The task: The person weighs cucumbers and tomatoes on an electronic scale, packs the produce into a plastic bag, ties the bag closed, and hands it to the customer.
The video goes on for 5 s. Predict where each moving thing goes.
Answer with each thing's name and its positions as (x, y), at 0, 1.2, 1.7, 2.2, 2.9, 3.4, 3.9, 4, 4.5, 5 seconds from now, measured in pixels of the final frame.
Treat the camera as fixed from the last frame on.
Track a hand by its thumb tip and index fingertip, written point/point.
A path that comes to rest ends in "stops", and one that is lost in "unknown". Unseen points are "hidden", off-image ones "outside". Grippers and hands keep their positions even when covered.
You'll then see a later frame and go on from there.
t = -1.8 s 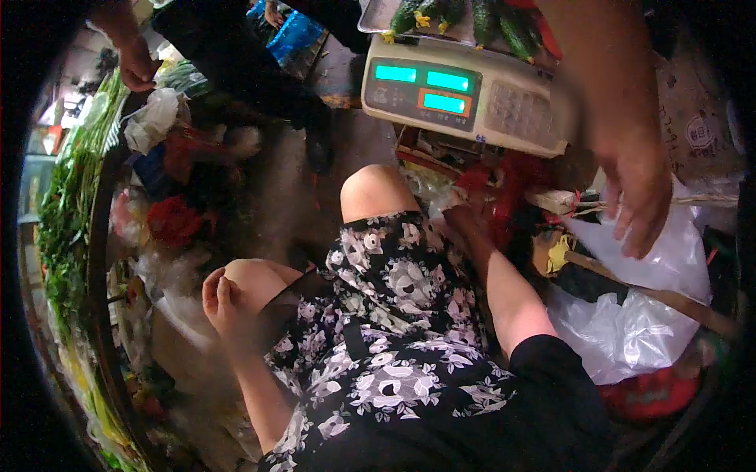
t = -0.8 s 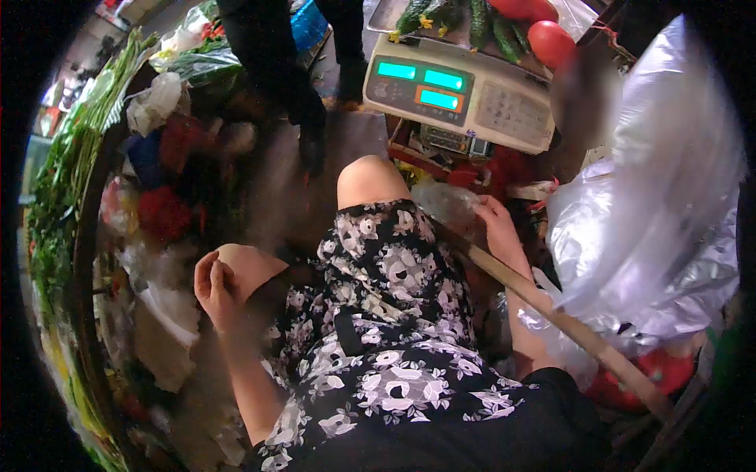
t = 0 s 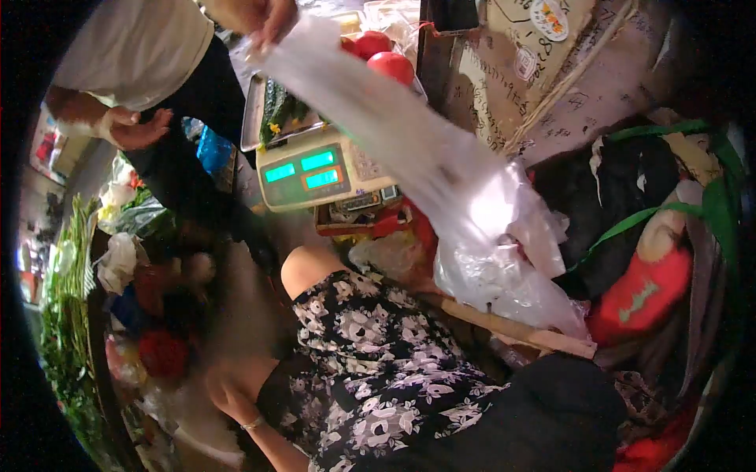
long wooden stick: (508, 329) (291, 243) (371, 331) (405, 317) (428, 143) (611, 61) (705, 138) (703, 140) (633, 173) (317, 287)
bundle of plastic bags with red tie: (502, 271) (454, 269) (459, 320) (496, 335) stops
left hand: (221, 375)/(216, 368) (334, 245)/(326, 231) (232, 234)/(228, 214) (214, 252)/(216, 222) (500, 163)/(488, 136) (620, 184)/(613, 158) (654, 197)/(651, 151) (632, 206)/(634, 155) (561, 230)/(553, 210) (354, 264)/(352, 248)
right hand: (428, 259)/(425, 250) (443, 295)/(444, 254) (411, 300)/(406, 295) (465, 259)/(471, 235) (481, 267)/(489, 244) (669, 179)/(670, 144) unknown

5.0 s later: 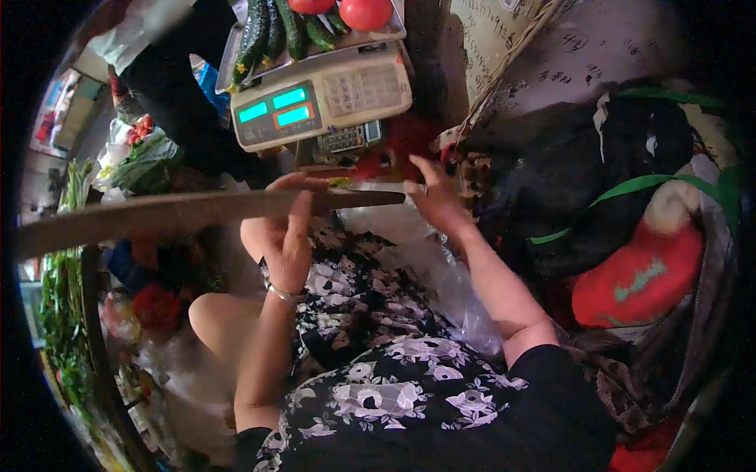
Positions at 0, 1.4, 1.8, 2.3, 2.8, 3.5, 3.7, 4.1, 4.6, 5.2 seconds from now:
long wooden stick: (248, 206) (245, 240) (255, 235) (258, 220) (259, 224) (337, 156) (341, 135) (364, 104) outside (581, 47)
small yellow rag: hidden (389, 188) (394, 193) (470, 179) (476, 176) (484, 187) (481, 186) (473, 188) stops
left hand: (311, 195)/(312, 178) (298, 199)/(297, 189) (298, 192)/(299, 184) (306, 188)/(308, 180) (323, 165)/(319, 152) (475, 131)/(476, 106) (489, 127)/(489, 108) (512, 122)/(513, 105) (548, 129)/(545, 108) (587, 150)/(590, 120)
right hand: (406, 182)/(415, 154) (382, 199)/(385, 186) (395, 198)/(395, 183) (467, 190)/(475, 168) (473, 188)/(484, 173) (481, 187)/(494, 174) (476, 189)/(491, 174) (472, 194)/(493, 179) (517, 159)/(552, 118) unknown

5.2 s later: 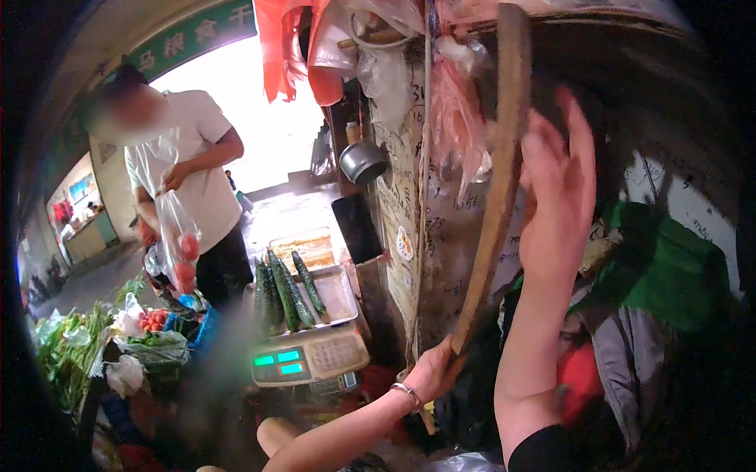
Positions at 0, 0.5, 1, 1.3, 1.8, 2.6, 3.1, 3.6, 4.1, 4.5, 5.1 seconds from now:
long wooden stick: (486, 265) (488, 266) (489, 262) (488, 263) (490, 262) (502, 267) (448, 344) (420, 361) stops
bundle of plastic bags with red tie: (461, 463) (461, 463) (461, 463) (461, 463) (461, 463) (461, 463) (461, 463) (461, 463) (379, 442) (352, 418) (324, 411)
left hand: (462, 360)/(461, 341) (466, 358)/(463, 340) (467, 361)/(465, 342) (466, 360)/(462, 344) (466, 359)/(463, 341) (469, 356)/(463, 337) (355, 405)/(357, 385) (244, 452)/(242, 445) (267, 439)/(265, 431) (353, 438)/(351, 414) (298, 420)/(299, 414)
right hand: (527, 140)/(551, 99) (514, 47)/(530, 51) (516, 42)/(535, 44) (526, 24)/(542, 25) (565, 39)/(554, 47) (560, 43)/(549, 47) (446, 327)/(434, 286) (383, 442)/(382, 428) (404, 439)/(403, 440) (378, 415)/(369, 413) (383, 428)/(384, 416)

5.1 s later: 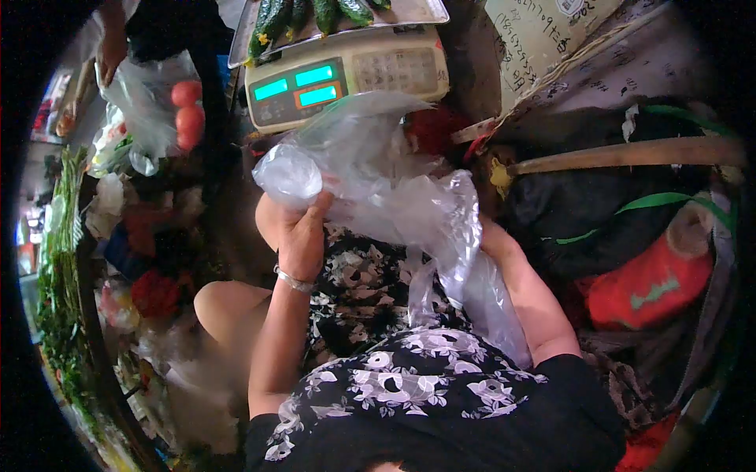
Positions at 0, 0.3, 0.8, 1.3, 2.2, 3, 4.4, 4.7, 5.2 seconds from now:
bundle of plastic bags with red tie: (437, 224) (454, 227) (455, 212) (480, 195) (539, 193) (587, 256) (475, 256) (445, 241) (376, 212)
single clear plastic bag: (325, 159) (299, 166) (261, 183) (293, 213) hidden (427, 283) (194, 230) (181, 247) (192, 208)
left hand: (326, 193)/(326, 182) (294, 198)/(290, 181) (350, 233)/(350, 185) (407, 219)/(405, 189) (329, 249)/(319, 167) (401, 292)/(399, 239) (140, 244)/(145, 242) (135, 266)/(140, 265) (175, 216)/(178, 218)
right hand: (450, 211)/(446, 185) (457, 226)/(446, 204) (468, 214)/(453, 203) (485, 186)/(473, 178) (517, 257)/(538, 210) (532, 290)/(556, 252) (497, 287)/(498, 252) (483, 256)/(479, 219) (200, 196)/(198, 155)

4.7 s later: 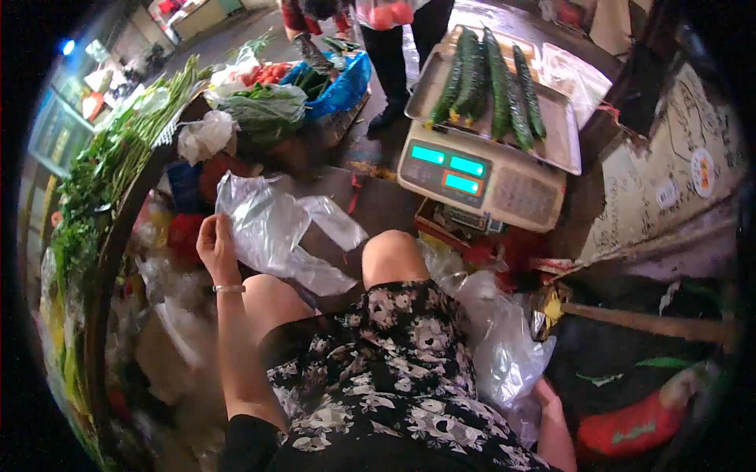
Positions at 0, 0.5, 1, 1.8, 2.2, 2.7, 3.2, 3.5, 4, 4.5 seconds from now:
bundle of plastic bags with red tie: (502, 342) (491, 303) stops
single clear plastic bag: (278, 230) (304, 205) (284, 238) (310, 272) (294, 265) (227, 295) (278, 279) (288, 286) (277, 265) (297, 269)
left hand: (224, 215)/(228, 217) (284, 199)/(284, 202) (271, 227)/(267, 221) (307, 285)/(307, 282) (259, 274)/(265, 271) (160, 356)/(156, 344) (299, 303)/(290, 282) (232, 294)/(225, 280) (208, 302)/(200, 293) (265, 269)/(254, 257)
right hand: (518, 365)/(529, 336) (333, 205)/(347, 169) (286, 216)/(286, 218) (306, 285)/(313, 279) (301, 244)/(317, 243) (309, 225)/(315, 211) (309, 270)/(297, 253) (311, 237)/(306, 229) (338, 198)/(330, 190) (312, 240)/(314, 208)

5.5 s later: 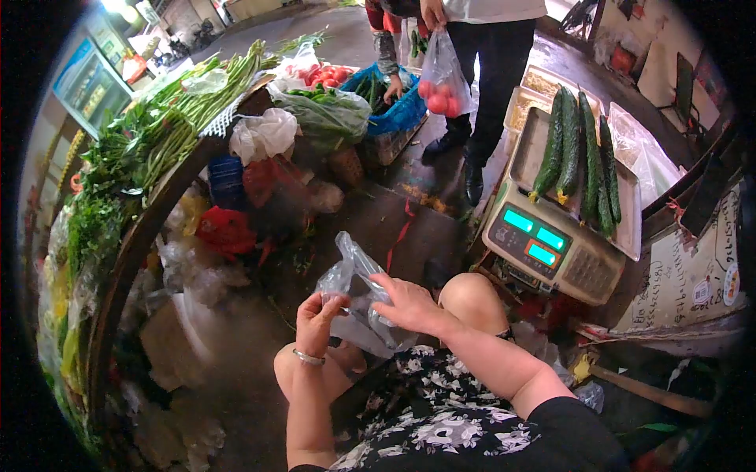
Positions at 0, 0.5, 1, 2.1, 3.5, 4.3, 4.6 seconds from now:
single clear plastic bag: (360, 301) (360, 302) (360, 290) (367, 305) (372, 304) stops
left hand: (340, 297)/(342, 297) (334, 295)/(340, 295) (358, 285)/(361, 283) (345, 287)/(345, 286) (336, 290)/(337, 292) stops
right hand: (376, 305)/(376, 276) (377, 308)/(375, 279) (383, 298)/(378, 276) (411, 296)/(410, 266) (543, 313)/(547, 296) (572, 304)/(590, 279) (565, 311)/(580, 284)

